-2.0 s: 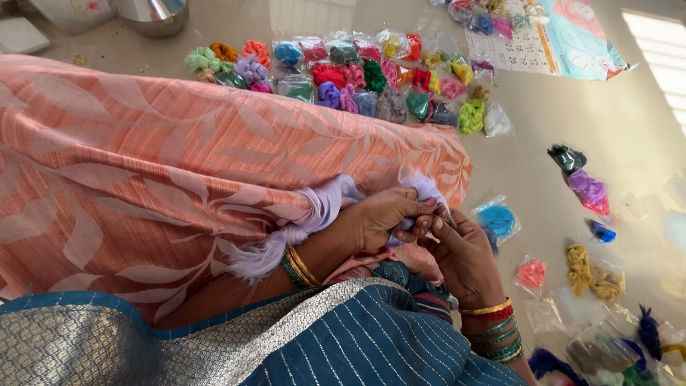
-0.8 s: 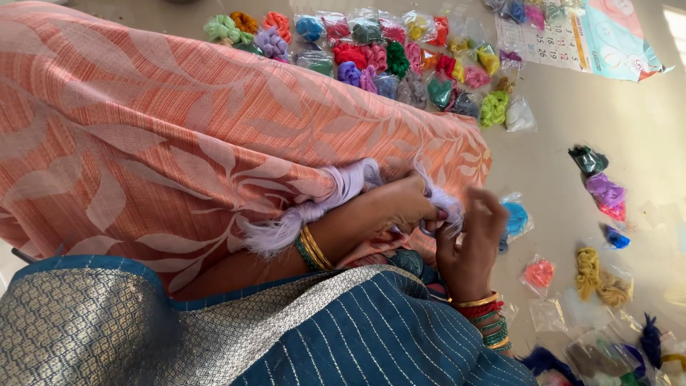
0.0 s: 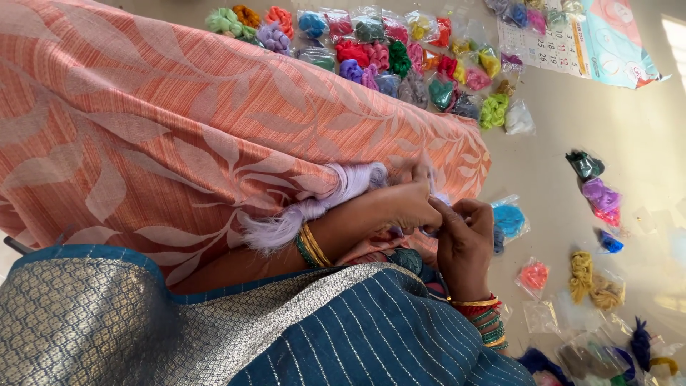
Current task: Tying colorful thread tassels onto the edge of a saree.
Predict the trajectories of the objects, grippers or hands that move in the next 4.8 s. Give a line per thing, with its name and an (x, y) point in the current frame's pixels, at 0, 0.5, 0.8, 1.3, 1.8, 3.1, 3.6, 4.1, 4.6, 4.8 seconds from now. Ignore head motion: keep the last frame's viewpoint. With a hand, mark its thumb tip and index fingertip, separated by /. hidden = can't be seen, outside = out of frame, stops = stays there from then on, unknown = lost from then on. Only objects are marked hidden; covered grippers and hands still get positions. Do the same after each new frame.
lavender thread skein: (352, 187) (352, 189) (351, 190) (365, 189) (424, 198) (452, 208) (469, 259) (532, 227) (465, 240) (470, 217)
left hand: (443, 213)/(436, 188) (454, 211)/(445, 197) (453, 219)/(448, 205) (460, 198)/(465, 210) (465, 196)/(460, 184) (453, 214)/(452, 195) (433, 267)/(478, 193) (451, 219)/(443, 218) (473, 247)/(469, 248) (467, 223)/(479, 229)
right hand: (444, 221)/(436, 198) (459, 215)/(457, 200) (464, 214)/(463, 202) (472, 217)/(478, 207) (504, 211)/(504, 209) (452, 236)/(458, 191) (527, 281)/(518, 253) (644, 274)/(640, 257) (458, 259)/(457, 203) (489, 241)/(479, 227)

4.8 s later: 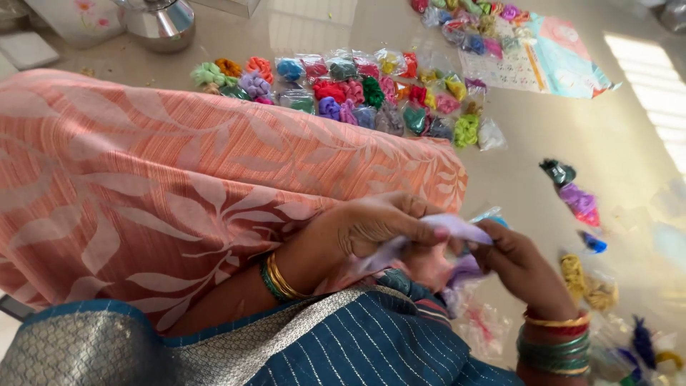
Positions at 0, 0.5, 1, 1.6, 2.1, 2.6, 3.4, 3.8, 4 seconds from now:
lavender thread skein: (448, 229) (437, 213) (432, 243) (457, 239) (476, 230) (455, 246) (451, 236) (446, 230) (454, 230)
left hand: (439, 235)/(454, 239) (447, 202)/(466, 193) (450, 216)/(468, 215) (446, 258)/(468, 226) (453, 239)/(456, 238) (443, 220)/(456, 219) (453, 231)/(451, 216) (440, 223)/(442, 208) (451, 236)/(452, 221)
right hand: (472, 250)/(460, 238) (444, 247)/(442, 222) (450, 233)/(452, 213) (462, 234)/(456, 219) (483, 225)/(484, 210) (474, 236)/(465, 223) (463, 233)/(472, 217) (459, 229)/(468, 222) (459, 225)/(477, 222)

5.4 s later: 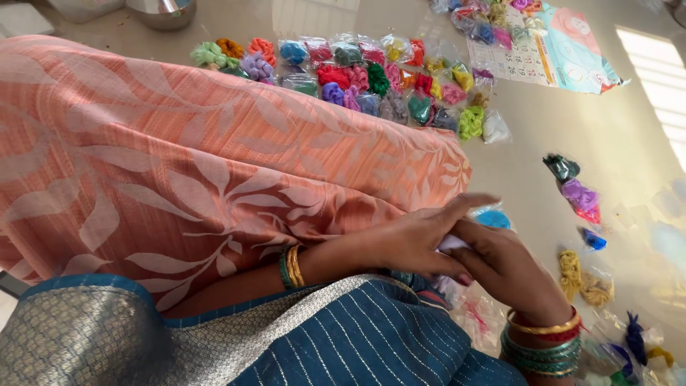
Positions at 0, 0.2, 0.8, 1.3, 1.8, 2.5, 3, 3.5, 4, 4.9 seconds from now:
lavender thread skein: (452, 246) (462, 246) (451, 185) (449, 211) (442, 194) (429, 224) (440, 210) (440, 216) (446, 198) (443, 209)
left hand: (468, 266)/(487, 189) (453, 258)/(465, 230) (447, 202)/(459, 205) (459, 222)/(451, 219) (452, 211)/(452, 227) (442, 240)/(433, 208) (443, 211)/(446, 194) (446, 200)/(450, 194) (445, 198)/(442, 182) (449, 194)/(452, 201)
right hand: (455, 249)/(445, 242) (481, 246)/(477, 232) (483, 234)/(488, 214) (473, 230)/(463, 211) (465, 216)/(470, 186) (438, 234)/(436, 210) (456, 223)/(466, 209) (461, 223)/(472, 206) (458, 216)/(469, 204) (484, 209)/(488, 201)

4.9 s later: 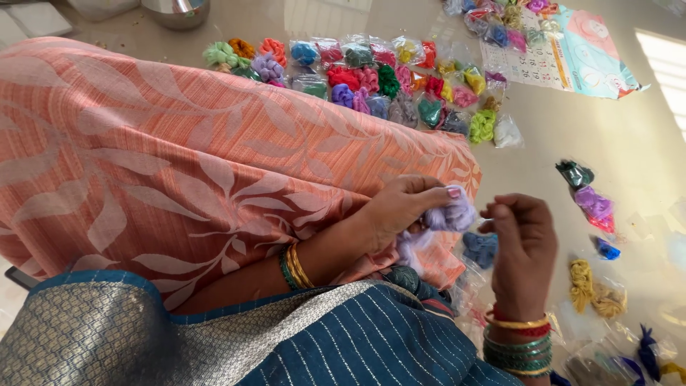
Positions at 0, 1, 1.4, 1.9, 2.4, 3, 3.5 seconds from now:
lavender thread skein: (448, 212) (483, 207) (423, 205) (404, 218) (420, 201) hidden hidden
left hand: (454, 197)/(457, 205) (444, 202)/(442, 187) (425, 164)/(445, 178) (409, 169)/(401, 173) (432, 185)/(428, 182) unknown
right hand: (490, 214)/(493, 205) (531, 240)/(535, 216) (458, 239)/(459, 222) (439, 286)/(423, 254) (422, 215)/(441, 195) (469, 157)/(471, 151) (447, 185)/(456, 195)

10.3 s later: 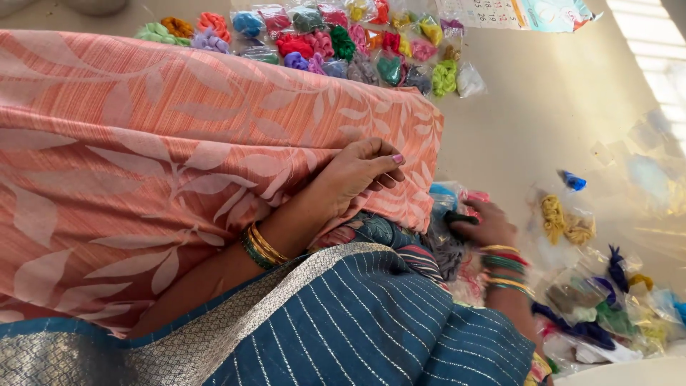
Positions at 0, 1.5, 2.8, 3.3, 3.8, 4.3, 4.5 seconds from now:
dark green thread skein: (459, 220) (417, 185) (434, 174) (440, 172) (413, 187) (413, 191) (411, 197)
left hand: (398, 158)/(398, 162) (418, 193)/(419, 178) (403, 169)/(412, 158) (409, 182)/(419, 156) (413, 183)/(414, 172) (419, 188)/(420, 163) (422, 190)/(414, 163)
right hand: (461, 226)/(470, 205) (433, 191)/(437, 178) (490, 191)/(477, 166) (502, 190)/(486, 174) (440, 189)/(435, 167) (433, 194)/(437, 180) (427, 189)/(433, 183)

